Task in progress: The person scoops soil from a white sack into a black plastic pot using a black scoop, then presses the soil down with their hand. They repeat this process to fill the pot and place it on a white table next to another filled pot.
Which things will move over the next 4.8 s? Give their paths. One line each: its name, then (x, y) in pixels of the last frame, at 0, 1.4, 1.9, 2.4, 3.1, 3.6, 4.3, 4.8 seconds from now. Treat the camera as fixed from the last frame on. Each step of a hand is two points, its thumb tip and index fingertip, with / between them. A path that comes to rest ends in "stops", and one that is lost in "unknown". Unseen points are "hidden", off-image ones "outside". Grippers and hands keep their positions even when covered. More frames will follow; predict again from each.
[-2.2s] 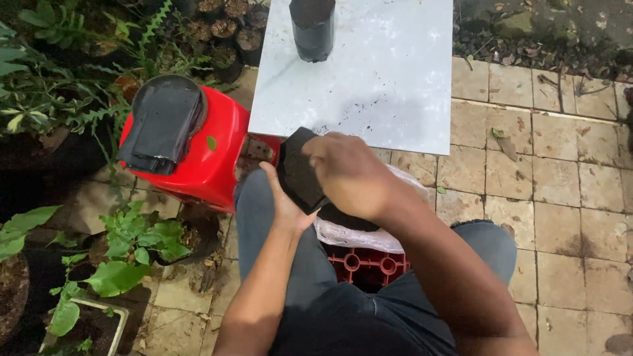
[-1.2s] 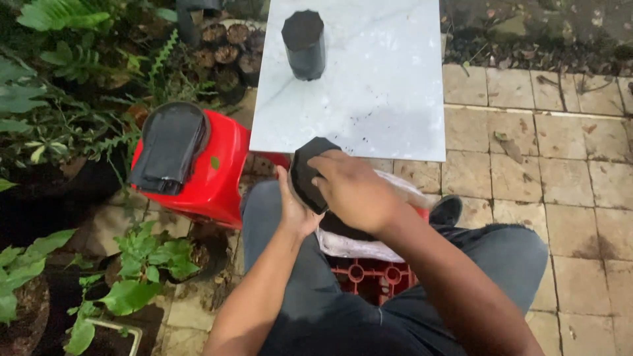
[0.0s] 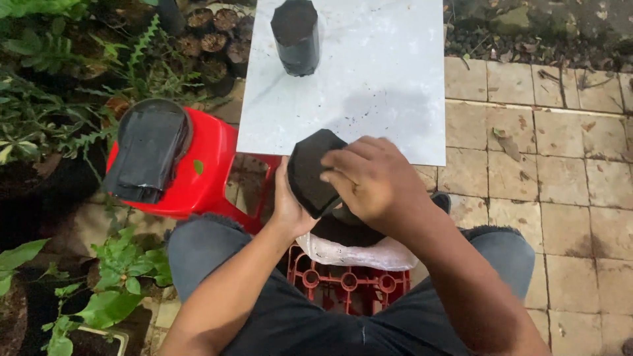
black plastic polybag pot: (315, 173) (311, 158) (312, 160) (309, 160) (312, 161) (306, 154) (282, 171) (293, 168)
round black saucer scoop: hidden hidden hidden hidden hidden (336, 214) (355, 211) (361, 210)
left hand: (284, 152)/(324, 154) (272, 139)/(306, 135) (269, 139)/(306, 134) (268, 140)/(302, 134) (270, 140)/(304, 135) (268, 142)/(295, 136) (250, 168)/(290, 165) (259, 164)/(289, 161)
right hand: (328, 174)/(324, 165) (352, 194)/(355, 197) (336, 217)/(343, 218) (336, 194)/(345, 202) (354, 188)/(353, 195) (344, 222)/(341, 217) (367, 212)/(375, 204) (362, 219)/(372, 216)

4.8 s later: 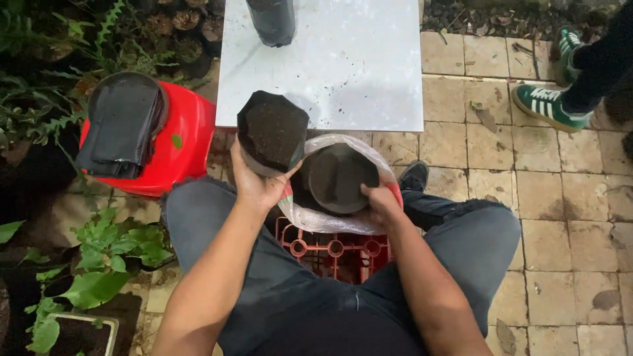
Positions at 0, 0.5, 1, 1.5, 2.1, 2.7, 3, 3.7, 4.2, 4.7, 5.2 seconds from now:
black plastic polybag pot: (271, 134) (269, 136) (296, 141) (302, 150) (306, 150) stops
round black saucer scoop: (342, 179) (358, 191) (398, 152) (375, 133) (369, 128) (367, 124) (364, 124) (357, 117) (351, 115) (341, 113) (342, 107)
left hand: (236, 130)/(267, 129) (239, 130)/(271, 131) (254, 132)/(286, 132) (271, 139)/(296, 145) (273, 137)/(299, 144) (273, 137)/(298, 144) (273, 137)/(298, 145) (272, 139)/(299, 145) (272, 137)/(299, 143) stops
right hand: (343, 186)/(353, 184) (377, 195)/(383, 182) (427, 172)/(437, 163) (409, 145)/(412, 126) (406, 140)/(411, 113) (404, 140)/(407, 102) (403, 142)/(406, 102) (394, 137)/(399, 99) (387, 137)/(390, 97) (374, 144)/(376, 98) (374, 147)/(377, 96)

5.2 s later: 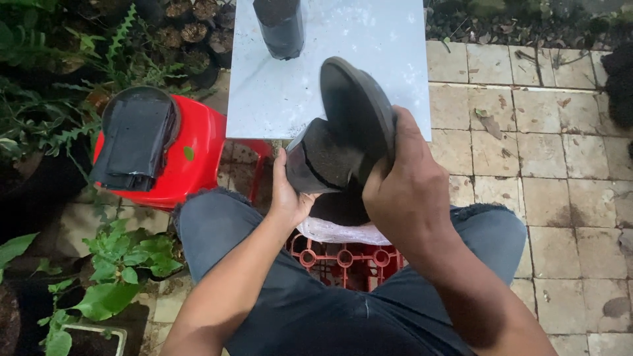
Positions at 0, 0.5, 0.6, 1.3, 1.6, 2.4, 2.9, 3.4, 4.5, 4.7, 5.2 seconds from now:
black plastic polybag pot: (319, 158) (309, 166) (311, 162) (287, 154) (295, 146) (284, 133) (294, 139) (283, 144) (324, 161) stops
round black saucer scoop: (358, 121) (344, 131) (345, 128) (355, 183) (341, 190) (339, 197) (353, 192) (383, 200) (392, 129) (386, 127) (384, 124)
left hand: (280, 147)/(308, 150) (280, 146)/(309, 149) (279, 147)/(308, 150) (245, 139)/(276, 134) (255, 129)/(285, 123) (253, 133)/(291, 133) (251, 135)/(281, 128) (251, 143)/(284, 141) (289, 142)/(317, 153) stops
right hand: (390, 160)/(393, 110) (381, 163)/(378, 116) (379, 160)/(377, 113) (392, 195)/(378, 175) (347, 179)/(348, 177) (356, 202)/(343, 192) (369, 193)/(374, 186) (400, 205)/(405, 194) (431, 139)/(432, 120) (427, 136)/(427, 112) (425, 132)/(422, 111)

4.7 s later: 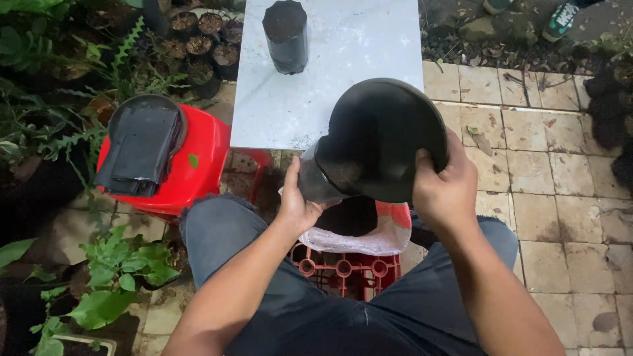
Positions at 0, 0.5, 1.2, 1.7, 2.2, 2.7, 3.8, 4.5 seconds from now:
black plastic polybag pot: (325, 173) (326, 170) (331, 172) (335, 173) (333, 172) (330, 173) (324, 163) (301, 149)
round black saucer scoop: (388, 140) (386, 137) (388, 139) (391, 136) (389, 134) (374, 139) (424, 134) (347, 201)
left hand: (293, 153)/(318, 164) (292, 152)/(318, 163) (294, 150)/(321, 161) (297, 147)/(326, 159) (295, 152)/(325, 161) (296, 150)/(326, 161) (285, 154)/(317, 150) (263, 137)/(288, 136)
right hand: (427, 150)/(426, 128) (425, 146)/(422, 127) (428, 149)/(425, 121) (428, 152)/(431, 114) (429, 151)/(428, 112) (414, 158)/(408, 118) (460, 163)/(484, 128) (341, 202)/(343, 195)

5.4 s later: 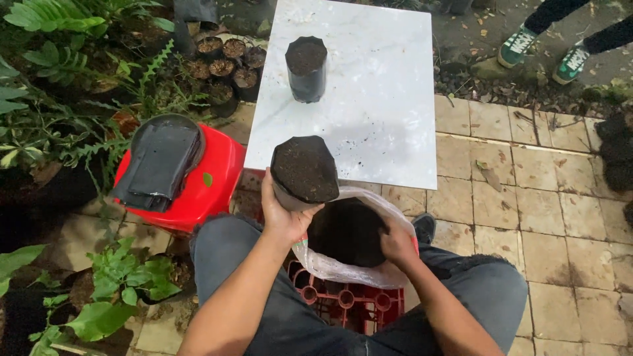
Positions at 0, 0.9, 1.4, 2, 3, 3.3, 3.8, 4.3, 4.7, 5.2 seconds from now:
black plastic polybag pot: (303, 174) (337, 198) (342, 206) (344, 207) (348, 208) stops
round black saucer scoop: (353, 232) (426, 200) (412, 186) (415, 190) (420, 183) (422, 187) (413, 190) (414, 186) (414, 189) (418, 183)
left hand: (267, 166)/(296, 167) (305, 180)/(328, 190) (313, 182)/(337, 195) (318, 183)/(342, 195) (317, 183)/(342, 198) (318, 184)/(342, 198) (316, 186)/(344, 201) stops
right hand: (380, 229)/(378, 220) (460, 203)/(460, 199) (449, 190)/(445, 180) (454, 193)/(447, 177) (462, 190)/(460, 166) (462, 195)/(458, 173) (456, 193)/(448, 172) (456, 189)/(447, 169) (457, 195)/(448, 171) (463, 191)/(454, 160)

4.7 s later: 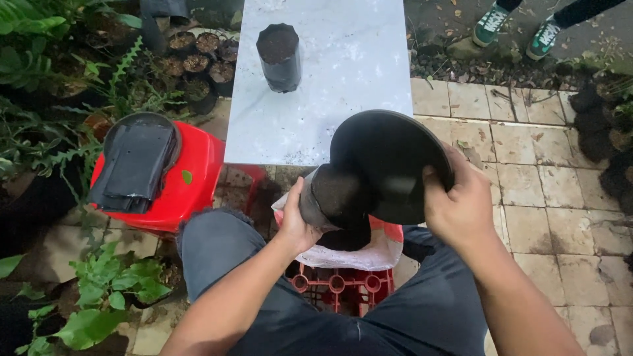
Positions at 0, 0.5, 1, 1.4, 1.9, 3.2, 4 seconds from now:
round black saucer scoop: (391, 166) (394, 160) (386, 168) (386, 166) (381, 164) (374, 165) (370, 169)
right hand: (431, 168)/(423, 146) (437, 163)/(426, 134) (427, 170)/(421, 145) (428, 170)/(421, 139) (421, 171)/(413, 136) (418, 184)/(411, 145) (414, 190)/(400, 153)

